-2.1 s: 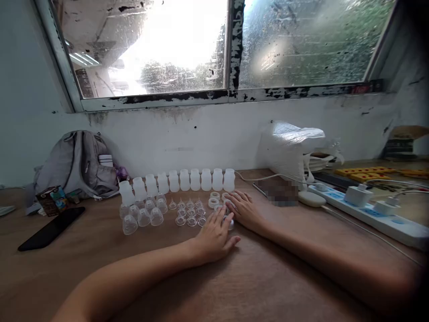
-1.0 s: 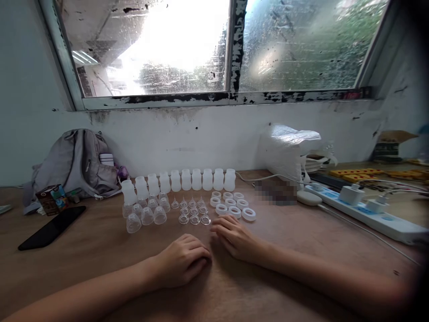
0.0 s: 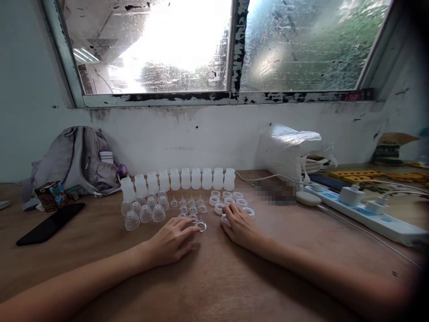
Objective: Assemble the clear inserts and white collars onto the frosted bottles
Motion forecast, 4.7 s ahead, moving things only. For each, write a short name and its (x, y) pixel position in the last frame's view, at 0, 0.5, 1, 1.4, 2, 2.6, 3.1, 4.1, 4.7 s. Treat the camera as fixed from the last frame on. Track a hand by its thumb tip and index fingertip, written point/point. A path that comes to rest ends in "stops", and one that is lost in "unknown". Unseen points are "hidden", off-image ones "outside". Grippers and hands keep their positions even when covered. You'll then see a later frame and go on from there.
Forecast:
white collar ring: (227, 217) (218, 209) (216, 212) (209, 232) (203, 238) (204, 240) (201, 239) (196, 236) (196, 230)
clear silicone nipple: (201, 225) (208, 227) (209, 234) (208, 233) (205, 238) (206, 240) (206, 240) (200, 235) (192, 228)
left hand: (194, 244)/(201, 232) (204, 248)/(214, 233) (205, 255)/(212, 241) (203, 245)/(205, 242) (204, 249)/(208, 230) (202, 251)/(215, 233) (200, 239)/(199, 229) (197, 249)/(202, 230) (200, 239)/(201, 224)
right hand: (224, 221)/(222, 216) (223, 217)/(222, 212) (222, 222)/(221, 207) (212, 240)/(207, 227) (213, 240)/(209, 237) (213, 239)/(213, 243) (214, 244)/(219, 253) (231, 183)/(236, 173) (229, 184)/(233, 178)

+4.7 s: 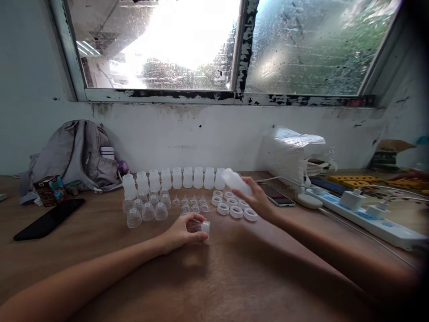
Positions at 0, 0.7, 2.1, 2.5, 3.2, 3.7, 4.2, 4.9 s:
frosted baby bottle: (237, 183) (229, 227) (226, 236) (221, 207) (243, 209) (246, 217) (242, 227) (242, 244)
white collar ring: (205, 230) (209, 225) hidden (202, 205) (225, 200) (227, 211) (224, 224) (220, 243)
clear silicone nipple: (197, 228) (200, 223) hidden hidden (218, 197) (220, 209) (216, 221) (210, 241)
clear dome cap: (161, 212) (161, 212) (161, 212) (161, 212) (169, 217) (175, 220) (190, 224) (201, 242)
left hand: (208, 239)/(208, 224) (210, 235)/(208, 219) (206, 244)/(211, 225) (196, 208)/(196, 205) (183, 205)/(179, 194) (170, 220)/(178, 207) (188, 229)/(186, 218) (198, 246)/(198, 241)
right hand: (236, 184)/(239, 178) (231, 235)/(228, 222) (236, 248)/(224, 239) (214, 216)/(217, 203) (244, 200)/(236, 210) (242, 206)/(238, 216) (238, 218)/(236, 224) (242, 245)/(231, 232)

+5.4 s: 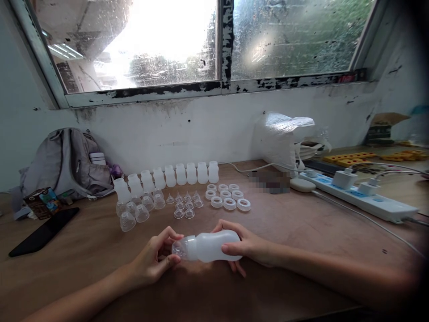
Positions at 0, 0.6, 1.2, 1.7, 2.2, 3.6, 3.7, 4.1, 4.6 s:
frosted baby bottle: (217, 246) (211, 247) (227, 158) (225, 172) stops
white collar ring: (191, 248) (189, 241) (232, 147) (227, 163) stops
white collar ring: (217, 202) (217, 202) (217, 202) (217, 202) (211, 207) (202, 225) (199, 229) (199, 238) (194, 237)
clear silicone nipple: (181, 248) (178, 238) (233, 142) (226, 158) stops
clear silicone nipple: (178, 213) (178, 213) (178, 213) (178, 213) (177, 214) (202, 239) (201, 239) (200, 240) (194, 238)
clear dome cap: (180, 248) (178, 238) (233, 142) (226, 158) stops
left hand: (181, 259)/(181, 245) (178, 243)/(178, 222) (161, 220)/(168, 216) (166, 239)/(173, 233) (166, 234)/(174, 222) (194, 276)/(207, 248) (193, 275)/(206, 249) (194, 277)/(208, 252) (196, 269)/(207, 249)
right hand: (222, 249)/(215, 237) (218, 266)/(215, 244) (223, 163)/(228, 159) (224, 180)/(228, 172) (218, 215)/(210, 209) (213, 238)/(205, 234) (210, 239)/(199, 236) (208, 245)/(193, 241) (189, 229)/(200, 234)

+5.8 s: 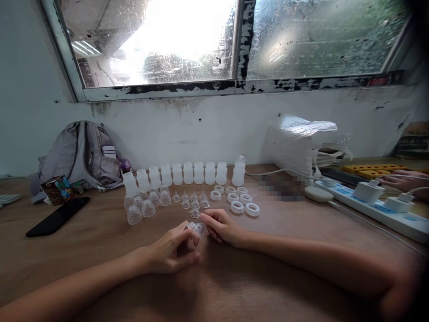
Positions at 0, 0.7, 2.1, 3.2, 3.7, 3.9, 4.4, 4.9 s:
frosted baby bottle: (221, 174) (221, 174) (218, 174) (220, 213) (215, 224) (213, 228) stops
clear silicone nipple: (198, 228) (196, 238) (189, 233) (183, 234) (185, 222) (185, 225) (185, 227) (183, 223)
left hand: (198, 259)/(194, 250) (199, 270)/(201, 266) (189, 225)/(190, 225) (193, 245)/(195, 226) (188, 223)/(192, 221) (189, 224)/(194, 223) (193, 229)/(193, 222) (188, 225)/(195, 217)
right hand: (201, 215)/(211, 230) (198, 236)/(210, 243) (220, 177)/(220, 166) (220, 221)/(221, 195) (222, 237)/(213, 212) (219, 240)/(212, 221) (222, 244)/(209, 222) (222, 245)/(214, 217)

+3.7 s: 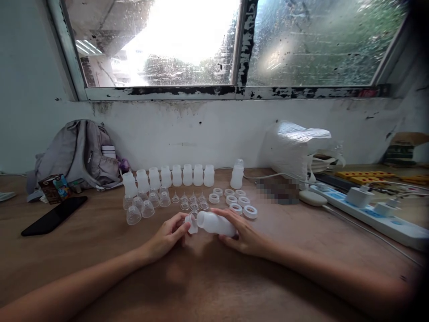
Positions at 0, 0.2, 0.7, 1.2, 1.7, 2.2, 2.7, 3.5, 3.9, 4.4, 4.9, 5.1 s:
frosted baby bottle: (217, 224) (215, 228) (218, 231) (216, 230) (218, 229) (218, 232) (220, 236) (218, 241) (220, 250) (219, 245) (225, 216) (225, 215)
white collar ring: (192, 224) (195, 226) (194, 228) (193, 225) (196, 225) (194, 228) (194, 235) (189, 239) (192, 243) (192, 243) (203, 212) (203, 211)
clear silicone nipple: (187, 222) (187, 225) (186, 227) (186, 223) (188, 223) (186, 227) hidden hidden (186, 242) (185, 242) (196, 210) (196, 211)
left hand: (190, 223)/(194, 221) (191, 224)/(195, 223) (195, 229)/(195, 222) (190, 225)/(196, 217) (191, 226)/(192, 220) (196, 230)/(195, 220) (194, 249)/(198, 227) (196, 253)/(199, 229) (197, 260)/(199, 233) (197, 259)/(198, 234) (155, 200)/(154, 195) (153, 209)/(154, 200)
right hand: (222, 237)/(214, 213) (220, 240)/(213, 221) (223, 244)/(210, 222) (223, 245)/(215, 217) (224, 243)/(217, 222) (223, 244)/(214, 223) (225, 229)/(215, 227) (224, 254)/(218, 233) (221, 264)/(214, 237) (222, 261)/(215, 234) (226, 213)/(225, 214) (227, 213)/(225, 213)

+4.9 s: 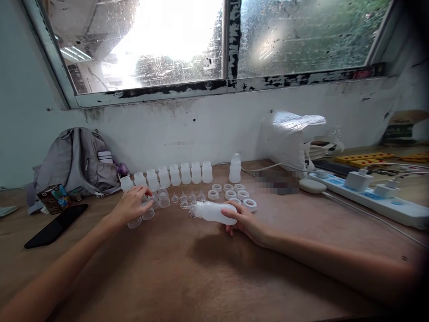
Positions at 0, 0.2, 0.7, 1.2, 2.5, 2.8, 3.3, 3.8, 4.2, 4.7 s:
frosted baby bottle: (219, 213) (219, 213) (218, 219) (218, 230) (211, 224) (209, 226) (213, 176) (219, 171) stops
white collar ring: (199, 210) (199, 210) (199, 218) (194, 232) (211, 207) (209, 209) (213, 162) (219, 161) stops
clear silicone nipple: (192, 209) (192, 210) (190, 219) (184, 233) (210, 197) (208, 197) (213, 156) (216, 156) (218, 157) (221, 157)
clear dome cap: (148, 212) (150, 211) (186, 220) (183, 233) (210, 198) (207, 199) (213, 156) (219, 156) stops
left hand: (152, 202)/(150, 198) (150, 212)/(151, 203) (185, 223)/(180, 224) (188, 236)/(184, 231) (206, 225)/(203, 208) (198, 216)/(200, 209) (182, 200)/(185, 202) (184, 203)/(186, 205) (187, 208)/(189, 205) (197, 218)/(200, 212)
right hand: (221, 210)/(221, 210) (222, 210)/(221, 210) (222, 216)/(219, 215) (221, 227)/(222, 227) (211, 240)/(205, 222) (211, 208)/(201, 185) (210, 158)/(213, 154) (218, 159)/(217, 155) (220, 159)/(220, 155) (228, 201)/(227, 194)

